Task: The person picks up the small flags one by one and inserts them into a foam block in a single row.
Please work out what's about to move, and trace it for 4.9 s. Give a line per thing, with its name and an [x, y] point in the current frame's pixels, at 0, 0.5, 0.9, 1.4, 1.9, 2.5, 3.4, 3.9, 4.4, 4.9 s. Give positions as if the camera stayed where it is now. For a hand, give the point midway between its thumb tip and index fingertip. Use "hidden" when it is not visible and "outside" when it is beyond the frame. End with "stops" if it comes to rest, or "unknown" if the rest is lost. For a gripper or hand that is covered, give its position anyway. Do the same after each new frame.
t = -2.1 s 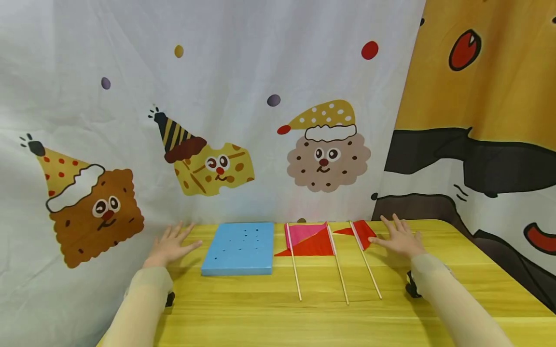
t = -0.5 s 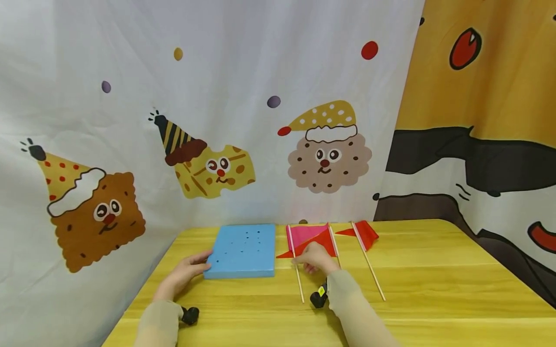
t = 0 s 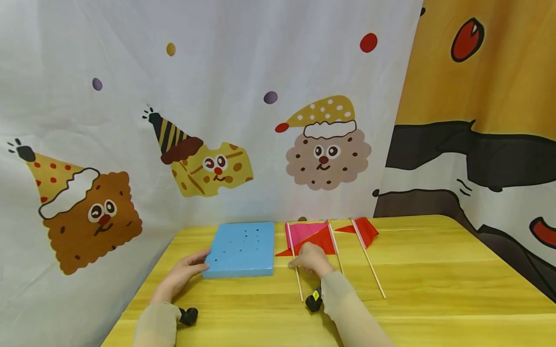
pink pennant flag on a stick: [293, 251] [292, 247] [294, 247] [297, 242] [295, 225] [281, 209] [261, 186] [252, 183] [246, 185] [245, 186]
right hand: [297, 267] [303, 263] [297, 260] [297, 248] [298, 237] [283, 222] [259, 205] [248, 203] [241, 203] [240, 203]

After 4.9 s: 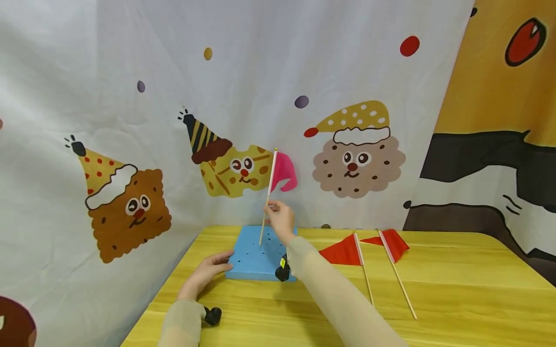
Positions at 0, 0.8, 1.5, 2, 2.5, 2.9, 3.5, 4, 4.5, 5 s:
pink pennant flag on a stick: [270, 189] [264, 193] [260, 192] [259, 195] [247, 201] stops
red pennant flag on a stick: [360, 259] [360, 259] [360, 259] [360, 259] [360, 259] [360, 259] [360, 259] [360, 259] [360, 259] [370, 265]
right hand: [265, 205] [259, 211] [256, 210] [255, 212] [249, 219] [250, 221] [261, 222] [323, 227] [361, 251] [369, 270]

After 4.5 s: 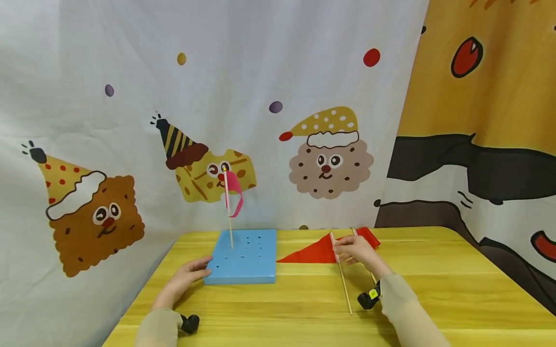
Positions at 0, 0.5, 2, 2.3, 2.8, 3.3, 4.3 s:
red pennant flag on a stick: [336, 256] [337, 258] [337, 255] [339, 252] [341, 234] [338, 223] [301, 196]
right hand: [336, 249] [344, 266] [341, 263] [342, 259] [343, 241] [340, 230] [302, 206]

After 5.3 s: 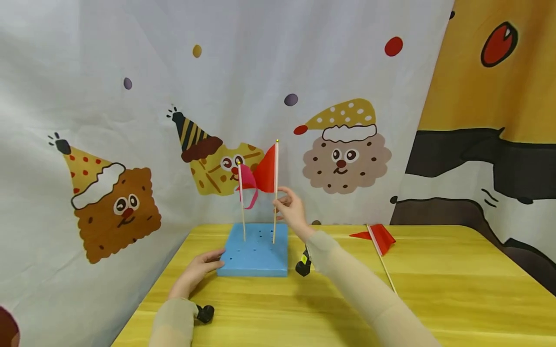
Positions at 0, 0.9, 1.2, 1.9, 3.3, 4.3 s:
red pennant flag on a stick: [275, 185] [261, 189] [259, 189] [255, 193] stops
right hand: [275, 195] [261, 199] [259, 198] [257, 201] [256, 210] [350, 220]

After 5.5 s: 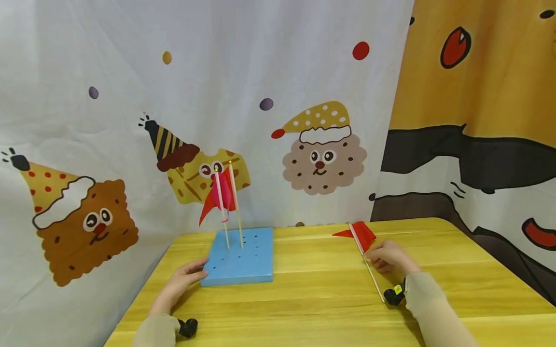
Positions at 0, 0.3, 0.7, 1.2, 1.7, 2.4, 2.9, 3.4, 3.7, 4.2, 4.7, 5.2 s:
red pennant flag on a stick: [362, 250] [361, 250] [363, 249] [366, 246] [365, 240] [365, 224] [365, 210] [349, 203] [335, 200] [316, 191] [298, 188] [278, 184]
right hand: [368, 259] [369, 261] [369, 264] [369, 259] [366, 249] [365, 233] [365, 219] [348, 214] [336, 213] [314, 205] [296, 203] [275, 199]

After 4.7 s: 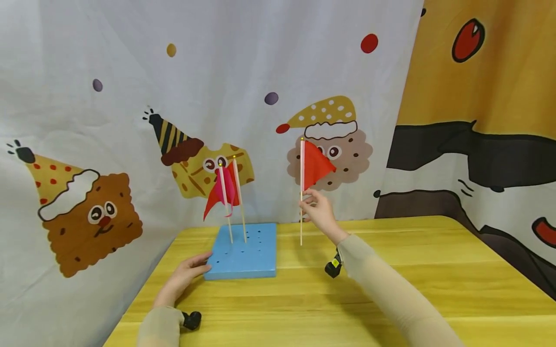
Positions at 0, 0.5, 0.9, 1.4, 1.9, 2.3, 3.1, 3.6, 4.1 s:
red pennant flag on a stick: [303, 184] [283, 180] [270, 184] [262, 189] [257, 191] [256, 194] [262, 196] stops
right hand: [301, 200] [279, 195] [268, 199] [261, 202] [256, 206] [256, 210] [256, 214] [259, 214] [262, 213]

